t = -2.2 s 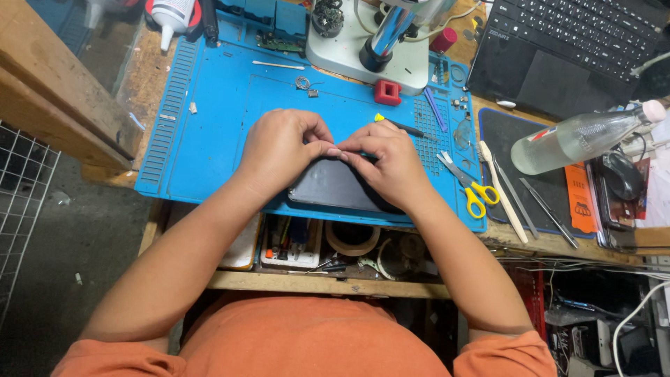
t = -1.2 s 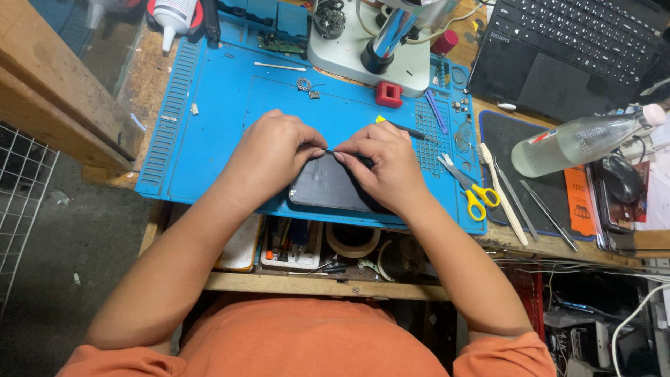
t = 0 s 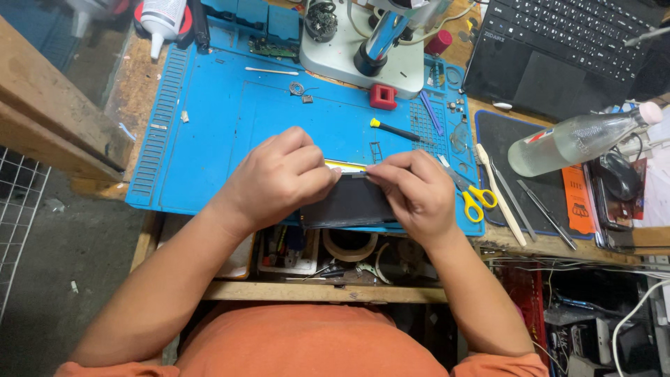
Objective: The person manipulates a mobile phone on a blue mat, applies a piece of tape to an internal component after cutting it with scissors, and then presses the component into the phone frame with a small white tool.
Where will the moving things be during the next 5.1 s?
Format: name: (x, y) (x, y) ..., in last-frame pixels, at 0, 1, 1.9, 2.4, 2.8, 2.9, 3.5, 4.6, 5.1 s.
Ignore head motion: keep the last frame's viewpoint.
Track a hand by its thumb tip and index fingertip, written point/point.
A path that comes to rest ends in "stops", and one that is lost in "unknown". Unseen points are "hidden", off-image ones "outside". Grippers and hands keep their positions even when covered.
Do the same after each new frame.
left hand: (328, 183)/(326, 177) (321, 168)/(320, 161) (321, 167)/(320, 159) (320, 167)/(319, 159) (320, 167)/(319, 159) (320, 166)/(319, 159) (319, 166)/(318, 159) (321, 167)/(321, 159) (322, 162)/(322, 155)
right hand: (377, 178)/(375, 169) (358, 173)/(354, 161) (355, 162)/(352, 155) (346, 165)/(344, 159) (353, 168)/(347, 159) (359, 169)/(347, 160) (353, 171)/(347, 161) (356, 169)/(352, 159) (356, 166)/(354, 159)

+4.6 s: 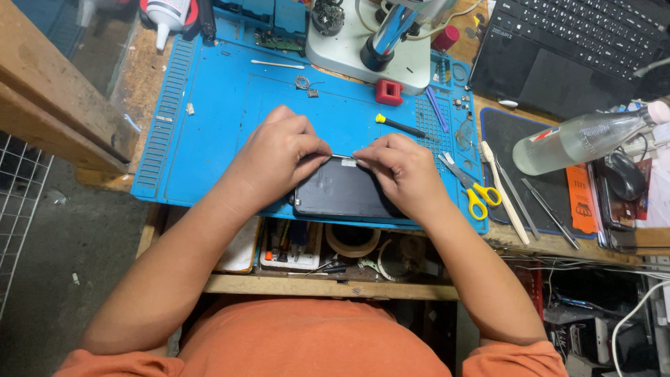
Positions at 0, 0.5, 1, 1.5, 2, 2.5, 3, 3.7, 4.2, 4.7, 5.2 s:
masking tape roll: (352, 238) (352, 238) (352, 238) (352, 238) (352, 238) (352, 238) (352, 238) (364, 261) (360, 263) (353, 282) (354, 298)
left hand: (326, 162)/(326, 153) (326, 156)/(326, 150) (322, 155)/(321, 147) (320, 155)/(321, 147) (318, 162)/(315, 134) (310, 223)/(310, 129) (312, 224)/(305, 125) (310, 207)/(294, 143) (366, 344)/(371, 224) (363, 336)/(372, 233) (367, 352)/(365, 248)
right hand: (361, 164)/(357, 154) (361, 161)/(359, 154) (351, 160)/(350, 153) (354, 162)/(351, 151) (419, 162)/(419, 147) (393, 236)/(424, 168) (449, 223)/(458, 216) (382, 280)/(376, 263) (364, 317)/(369, 284) (386, 280)/(398, 252) (391, 276)/(400, 275)

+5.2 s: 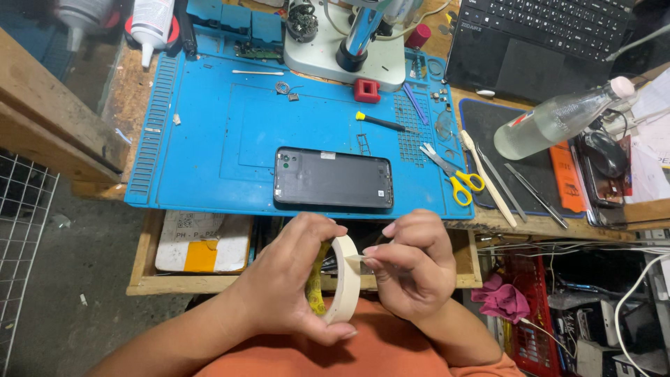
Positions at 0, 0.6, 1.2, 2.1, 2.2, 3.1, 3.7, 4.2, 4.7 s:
masking tape roll: (333, 279) (303, 286) (297, 284) stops
yellow-handled scissors: (454, 175) (454, 175) (452, 175) (399, 237) (381, 245) (354, 264) (353, 262) (354, 265) (465, 206)
left hand: (351, 330)/(340, 230) (330, 267)/(329, 246) (312, 255)/(314, 247) (314, 252)/(312, 241) (315, 255)/(314, 242) (302, 243)/(312, 243) (302, 243)/(310, 242) (311, 261)/(317, 245) (309, 265)/(324, 231)
right hand: (365, 254)/(373, 251) (333, 256)/(339, 248) (463, 192)/(463, 175) (413, 248)/(407, 223) (396, 261)/(391, 232) (378, 286)/(358, 260) (375, 283)/(355, 259) (373, 286)/(354, 264) (461, 222)/(467, 193)

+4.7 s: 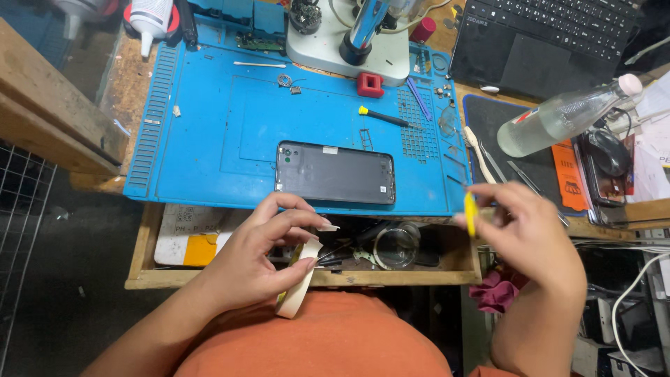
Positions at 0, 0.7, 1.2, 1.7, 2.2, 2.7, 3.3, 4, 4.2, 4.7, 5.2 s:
masking tape roll: (295, 281) (295, 280) (295, 281) (294, 282) (299, 272) (296, 275) (302, 270) (364, 255) (364, 251) (370, 254) (366, 240)
yellow-handled scissors: (470, 204) (458, 188) stops
small piece of masking tape: (329, 227) (330, 226) (329, 231) (334, 247) (334, 256) (337, 258) (348, 243) (410, 274) (409, 264) (406, 269) (347, 182)
scrap of masking tape: hidden hidden hidden hidden hidden hidden (424, 226) (457, 229) (464, 233) (493, 223) (482, 219)
left hand: (310, 261)/(326, 227) (315, 260)/(327, 229) (313, 265)/(324, 231) (314, 268)/(325, 247) (330, 277)/(331, 241) (324, 264)/(328, 254) (323, 298)/(338, 240) (359, 279)/(407, 267) (358, 272)/(405, 258) (362, 279)/(401, 266) (321, 221)/(336, 183)
right hand: (464, 220)/(471, 191) (378, 232)/(378, 218) (336, 240)/(342, 231) (340, 251)/(340, 245) (345, 258)/(348, 252) (345, 262)/(345, 256) (431, 235)/(428, 229) (456, 232)/(458, 237) (468, 237)/(471, 232) (489, 226)/(495, 220) (469, 239)/(478, 229)

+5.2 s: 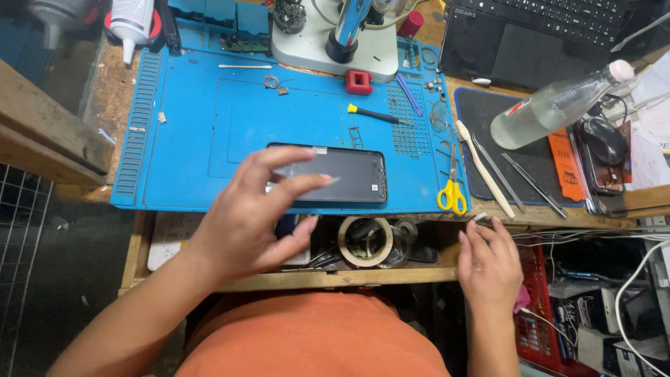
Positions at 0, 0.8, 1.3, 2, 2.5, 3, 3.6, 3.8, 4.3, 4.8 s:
small piece of masking tape: (334, 180) (318, 172) (319, 173) (296, 151) stops
left hand: (310, 221)/(323, 182) (294, 194)/(304, 168) (266, 160)/(278, 104) (286, 138)/(289, 133) (288, 142)/(290, 137) (289, 145)/(291, 139) (288, 145)/(292, 140) (287, 145)/(291, 140) (289, 145)/(291, 141) (289, 147)/(287, 137)
right hand: (463, 233)/(472, 223) (329, 178)/(328, 164) (330, 176)/(333, 166) (305, 153)/(310, 148) (304, 151)/(310, 146) (305, 150)/(309, 144) (304, 149)/(310, 143) (303, 149)/(310, 143) (314, 141)/(314, 130) (302, 146)/(306, 141)

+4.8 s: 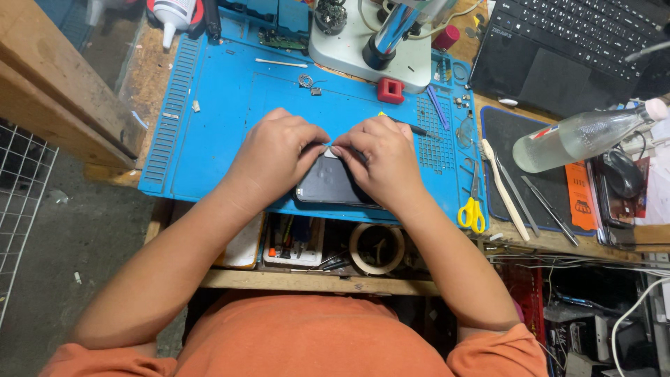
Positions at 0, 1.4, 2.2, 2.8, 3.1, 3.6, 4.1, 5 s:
right hand: (335, 153)/(340, 148) (356, 164)/(328, 157) (369, 165)/(343, 160) (366, 172)/(334, 161) (366, 172)/(335, 159) (360, 170)/(327, 159) (362, 178)/(341, 162) (346, 159)/(347, 152)

